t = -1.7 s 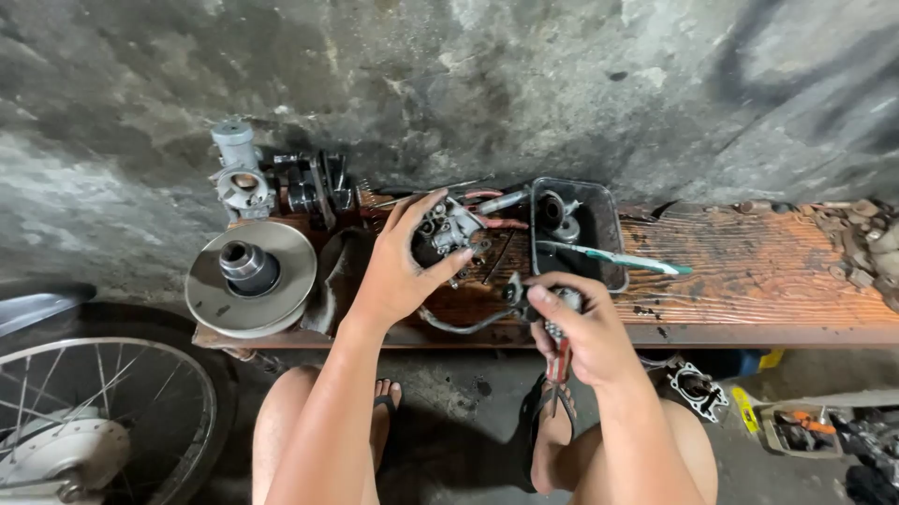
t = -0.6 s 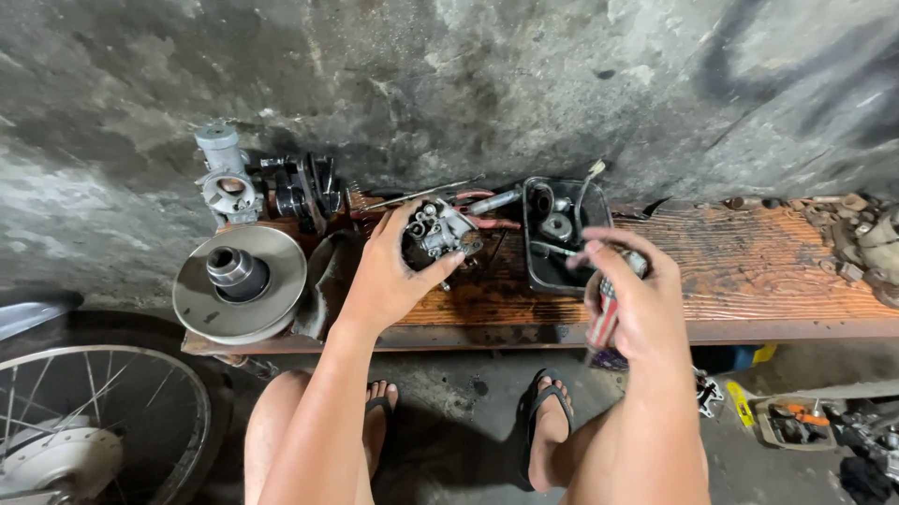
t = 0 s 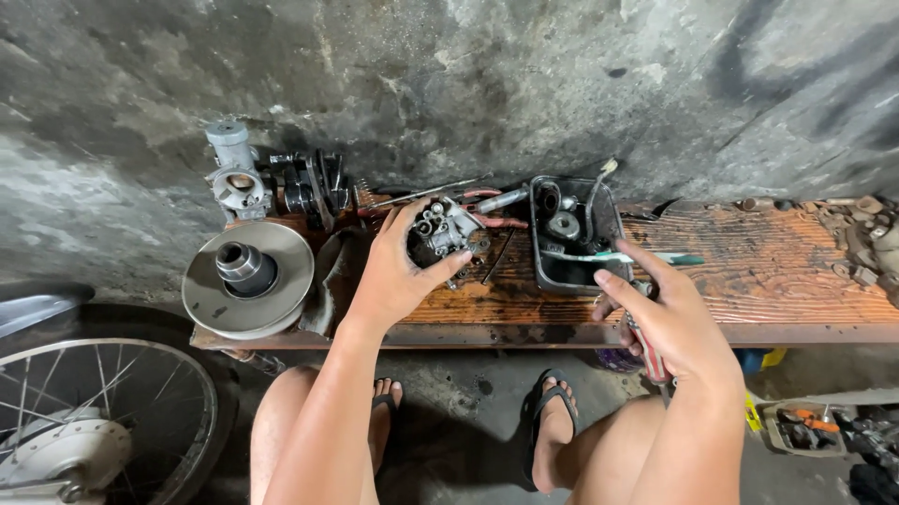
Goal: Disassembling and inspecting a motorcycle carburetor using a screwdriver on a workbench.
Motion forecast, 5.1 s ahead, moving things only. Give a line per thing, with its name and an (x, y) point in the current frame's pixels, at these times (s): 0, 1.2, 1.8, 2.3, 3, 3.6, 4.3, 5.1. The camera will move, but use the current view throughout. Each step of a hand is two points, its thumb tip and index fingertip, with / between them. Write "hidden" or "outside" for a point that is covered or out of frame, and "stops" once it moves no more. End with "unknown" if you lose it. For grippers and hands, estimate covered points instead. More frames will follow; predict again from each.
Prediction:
silver carburetor body: (445, 231) (437, 240) (428, 253) (427, 256) (431, 256) stops
screwdriver with stars-and-stripes handle: (649, 348) (522, 347) (520, 347) (558, 330) (563, 300) (559, 292) stops
left hand: (465, 259)/(431, 202) (450, 292)/(421, 199) (453, 276)/(426, 219) (453, 287)/(419, 233) (461, 278)/(425, 233) (462, 279)/(425, 233) (460, 280)/(430, 232) (460, 280)/(440, 224)
right hand: (601, 275)/(612, 248) (476, 302)/(474, 272) (474, 297)/(472, 271) (583, 280)/(557, 255) (617, 285)/(584, 296) (620, 279)/(590, 288) (606, 284)/(578, 291) (611, 276)/(587, 282)

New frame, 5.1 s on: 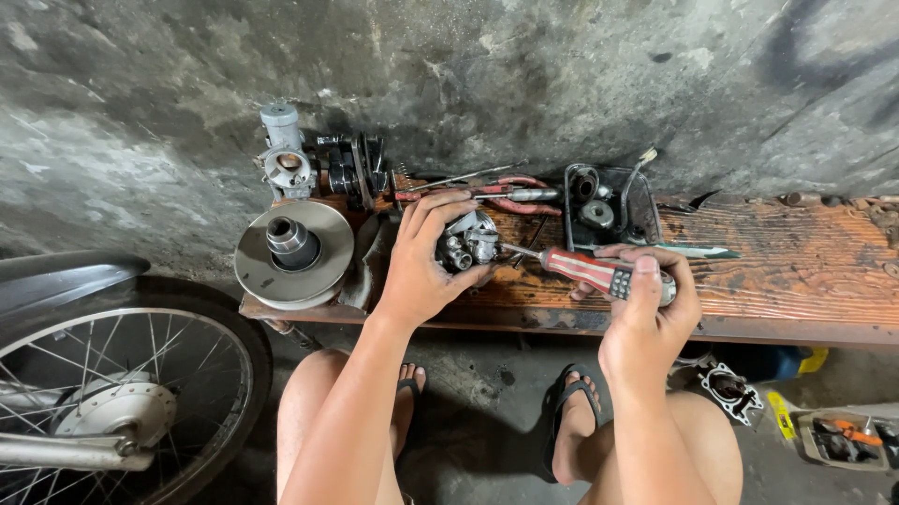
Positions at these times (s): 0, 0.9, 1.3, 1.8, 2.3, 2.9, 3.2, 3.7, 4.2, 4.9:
silver carburetor body: (468, 241) (471, 242) (472, 242) (471, 239) (465, 241) (455, 237) stops
screwdriver with stars-and-stripes handle: (590, 271) (584, 265) (581, 267) (586, 272) (572, 270) (556, 264) (553, 264) (559, 259) (562, 264) (564, 243)
left hand: (493, 261)/(477, 205) (495, 261)/(480, 206) (491, 262)/(481, 205) (491, 256)/(474, 204) (496, 258)/(466, 205) (482, 258)/(450, 204) (481, 256)/(447, 203) stops
right hand: (647, 258)/(621, 264) (613, 248)/(622, 324) (603, 267)/(601, 260) (601, 300)/(592, 272) (569, 292)/(621, 262) (584, 296)/(627, 287) (575, 300)/(613, 286) (602, 278)/(600, 237) (571, 301)/(577, 206) (558, 248)/(586, 164)

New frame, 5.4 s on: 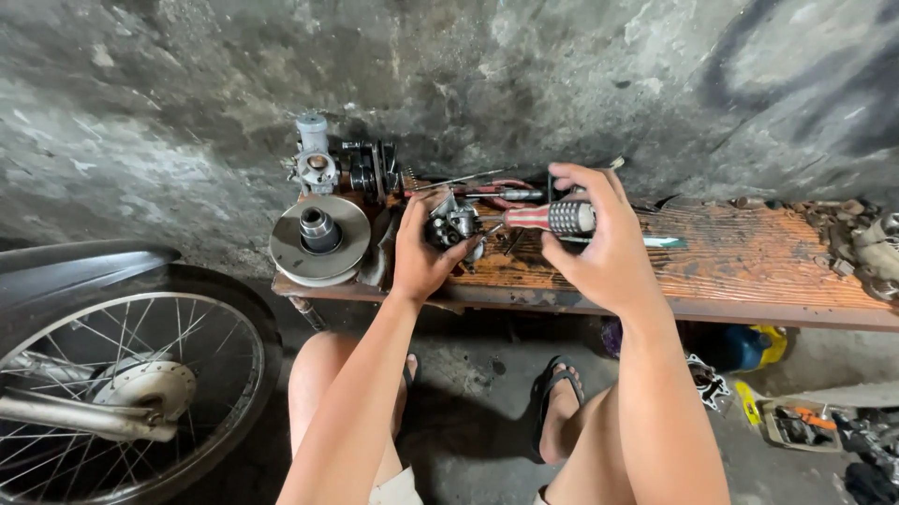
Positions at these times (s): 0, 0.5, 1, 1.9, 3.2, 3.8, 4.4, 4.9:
right hand: (547, 232)/(554, 164) (552, 209)/(573, 160) (556, 200)/(575, 154) (545, 233)/(567, 163) (546, 234)/(555, 174) (567, 204)/(559, 175) (541, 232)/(570, 162) (555, 217)/(568, 173)

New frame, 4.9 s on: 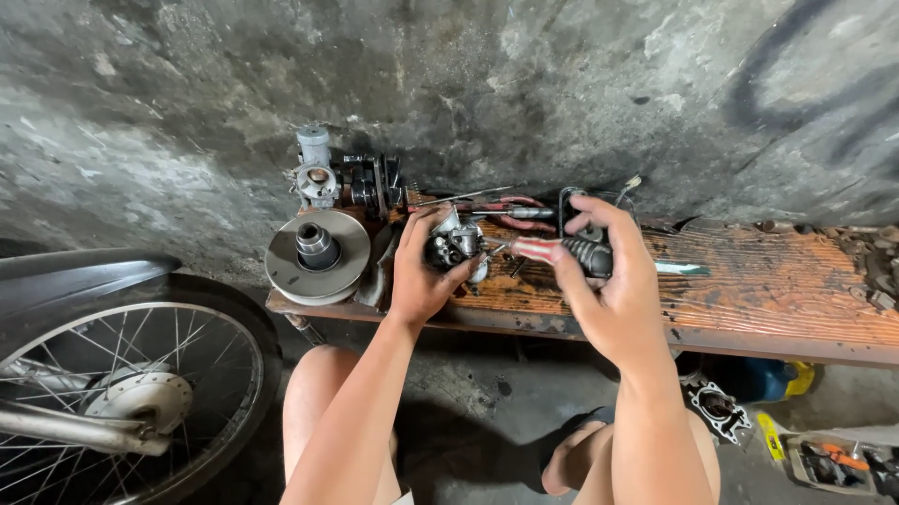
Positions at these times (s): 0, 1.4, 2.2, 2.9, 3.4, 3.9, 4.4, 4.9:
screwdriver with stars-and-stripes handle: (548, 251) (531, 254) (530, 278) (527, 264) (522, 269) (522, 261) stops
right hand: (564, 247)/(579, 200) (531, 255)/(539, 239) (524, 294)/(518, 284) (545, 268)/(553, 216) (532, 295)/(525, 251) (531, 254)/(558, 250) (549, 249)/(543, 208) (530, 283)/(546, 209)

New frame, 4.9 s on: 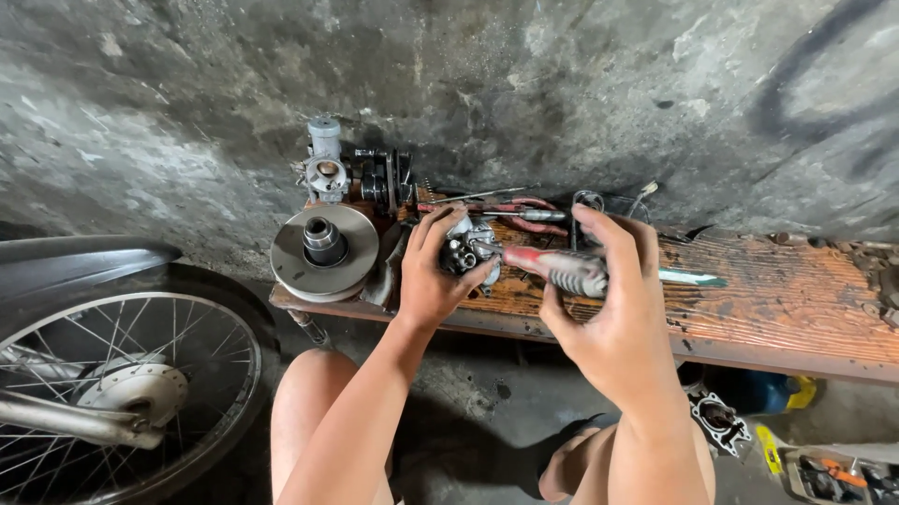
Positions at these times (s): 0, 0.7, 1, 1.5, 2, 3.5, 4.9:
screwdriver with stars-and-stripes handle: (542, 262) (540, 259) (545, 252) (543, 259) (544, 253) (554, 260) (579, 263)
right hand: (550, 290)/(572, 215) (555, 257)/(556, 231) (536, 267)/(553, 209) (567, 254)/(580, 199) (547, 278)/(560, 214) (565, 262)/(572, 229) (600, 252)/(595, 252)

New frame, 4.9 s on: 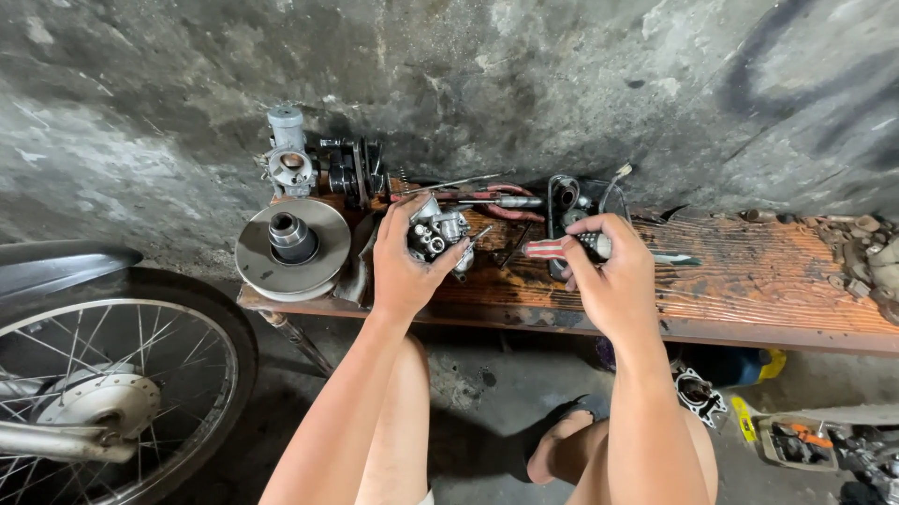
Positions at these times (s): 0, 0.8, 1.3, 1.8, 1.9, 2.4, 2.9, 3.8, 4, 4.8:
right hand: (573, 237)/(569, 237) (576, 232)/(574, 229) (582, 234)/(580, 230) (584, 234)/(582, 229) (587, 233)/(587, 227) (580, 229)/(580, 231) (577, 229)/(576, 230) (571, 229)/(571, 229) (560, 236)/(565, 233) (552, 254)/(560, 212)

